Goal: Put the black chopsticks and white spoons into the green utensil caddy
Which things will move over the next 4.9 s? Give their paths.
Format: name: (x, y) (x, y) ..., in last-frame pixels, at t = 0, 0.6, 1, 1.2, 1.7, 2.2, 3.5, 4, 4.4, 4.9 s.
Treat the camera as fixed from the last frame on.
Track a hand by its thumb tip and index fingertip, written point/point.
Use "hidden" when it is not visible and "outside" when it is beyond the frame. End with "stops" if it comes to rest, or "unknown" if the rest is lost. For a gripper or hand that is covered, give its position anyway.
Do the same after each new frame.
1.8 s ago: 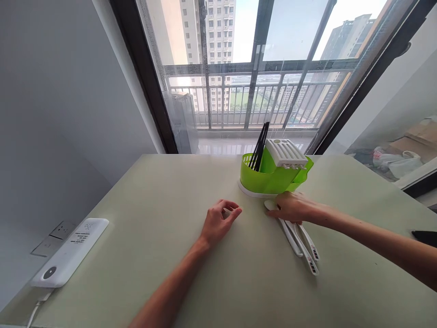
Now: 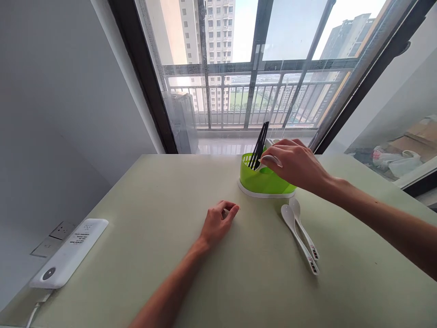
white spoon: (270, 161) (266, 169) stops
white spoon: (303, 229) (303, 229) (303, 229) (303, 229) (303, 229) (308, 228) (256, 166) stops
white spoon: (299, 239) (299, 239) (299, 239) (299, 239) (299, 239) (299, 239) (299, 239) (299, 239) (285, 231) (252, 223)
left hand: (238, 206)/(239, 211) (239, 206)/(239, 211) (239, 206)/(239, 211) (239, 206)/(240, 211) (240, 206)/(240, 211) (239, 207)/(240, 211) (240, 209)/(241, 214) (241, 209)/(241, 214) (241, 209)/(241, 215) (236, 200)/(237, 199)
right hand: (263, 159)/(262, 162) (260, 170)/(258, 172) (264, 172)/(260, 167) (265, 173)/(260, 164) (299, 194)/(301, 193) (295, 201)/(297, 207) (260, 162)/(260, 164) (279, 189)/(275, 182) (283, 238)/(287, 245) (250, 222)/(256, 239)

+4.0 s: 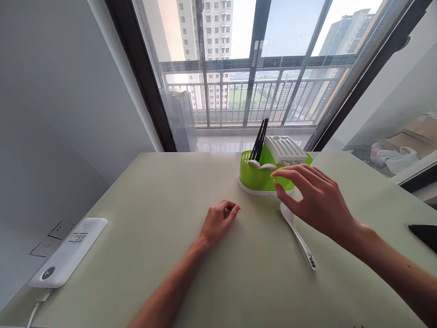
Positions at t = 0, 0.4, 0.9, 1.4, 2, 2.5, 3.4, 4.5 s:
white spoon: (298, 237) (284, 228) (252, 220) (256, 200) (247, 199) (246, 197) (246, 193) (226, 156)
left hand: (240, 206)/(241, 212) (240, 206)/(240, 212) (235, 198)/(236, 197) (237, 195)/(236, 195) (231, 190)/(232, 205) (230, 190)/(232, 204) (222, 187)/(228, 200) (196, 165)/(205, 166)
right hand: (278, 186)/(274, 179) (282, 235)/(286, 241) (249, 219)/(255, 236) (257, 201)/(257, 214) (256, 194)/(245, 196) (256, 193)/(248, 193) (259, 192)/(251, 193) (258, 191)/(251, 195)

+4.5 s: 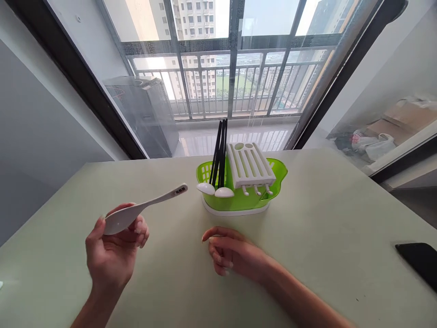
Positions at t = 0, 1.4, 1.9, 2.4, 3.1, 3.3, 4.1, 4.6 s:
white spoon: (143, 206) (193, 176) (265, 151) stops
green utensil caddy: (240, 183) (240, 183) (240, 183) (248, 177) (296, 162) stops
left hand: (108, 215)/(134, 207) (197, 181)/(202, 173) (200, 192)/(195, 159) (229, 206)/(216, 184) (276, 188)/(258, 165) (272, 193)/(251, 166) (228, 223)/(236, 235) (228, 222)/(236, 233)
right hand: (212, 240)/(205, 242) (217, 255)/(208, 250) (217, 252)/(208, 249) (215, 260)/(213, 260) (231, 242)/(238, 254) (233, 232)/(241, 245) (206, 245)/(210, 282) (208, 243)/(211, 281)

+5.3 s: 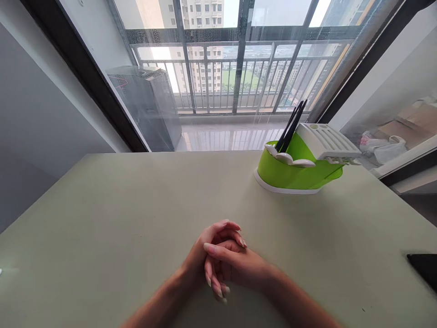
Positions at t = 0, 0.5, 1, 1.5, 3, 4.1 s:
left hand: (231, 223)/(237, 232) (228, 224)/(239, 234) (222, 220)/(239, 242) (221, 217)/(239, 244) (220, 214)/(238, 241) (218, 213)/(237, 238)

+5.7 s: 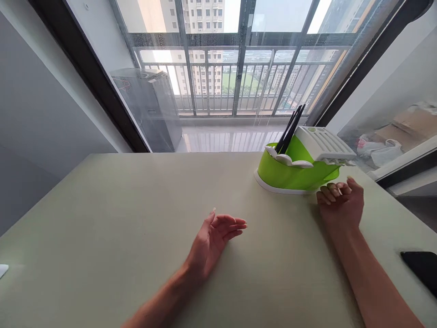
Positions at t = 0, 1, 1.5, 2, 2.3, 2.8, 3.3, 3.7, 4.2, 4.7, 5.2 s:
bunch of black chopsticks: (290, 130) (290, 130) (290, 130) (290, 130) (290, 130) (290, 130) (290, 130) (290, 130) (227, 143) (234, 142) (246, 125)
green utensil caddy: (302, 165) (303, 168) (281, 175) (258, 182) (247, 187) (240, 192) (249, 193) stops
left hand: (217, 210)/(235, 222) (214, 210)/(234, 219) (203, 207)/(233, 206) (211, 213)/(240, 215) (224, 228)/(249, 230) (250, 261)/(264, 263) (172, 235)/(186, 255) (202, 121)/(198, 119) (251, 140)/(233, 141) (243, 139)/(225, 137) (233, 116)/(216, 123)
right hand: (346, 180)/(344, 193) (327, 185)/(329, 180) unknown

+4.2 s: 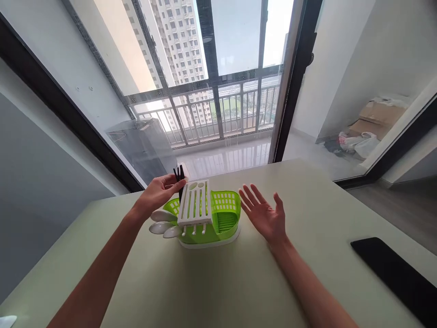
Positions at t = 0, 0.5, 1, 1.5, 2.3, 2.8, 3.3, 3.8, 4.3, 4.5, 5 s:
bunch of black chopsticks: (181, 185) (178, 187) (171, 182) (108, 186) outside (81, 325) stops
left hand: (191, 182)/(189, 181) (186, 182)/(183, 179) (173, 171)/(173, 172) (82, 172)/(84, 175) (120, 265)/(114, 268) (124, 263)/(111, 261) (127, 251)/(114, 249) (165, 239)/(167, 205) (183, 237)/(180, 211) (185, 235)/(181, 213) (186, 235)/(185, 224)
right hand: (276, 191)/(253, 186) (276, 191)/(256, 186) (274, 192)/(255, 187) (272, 193)/(255, 190) (270, 197)/(257, 192) (270, 197)/(261, 192) (269, 197)/(260, 193) (267, 198)/(259, 194) stops

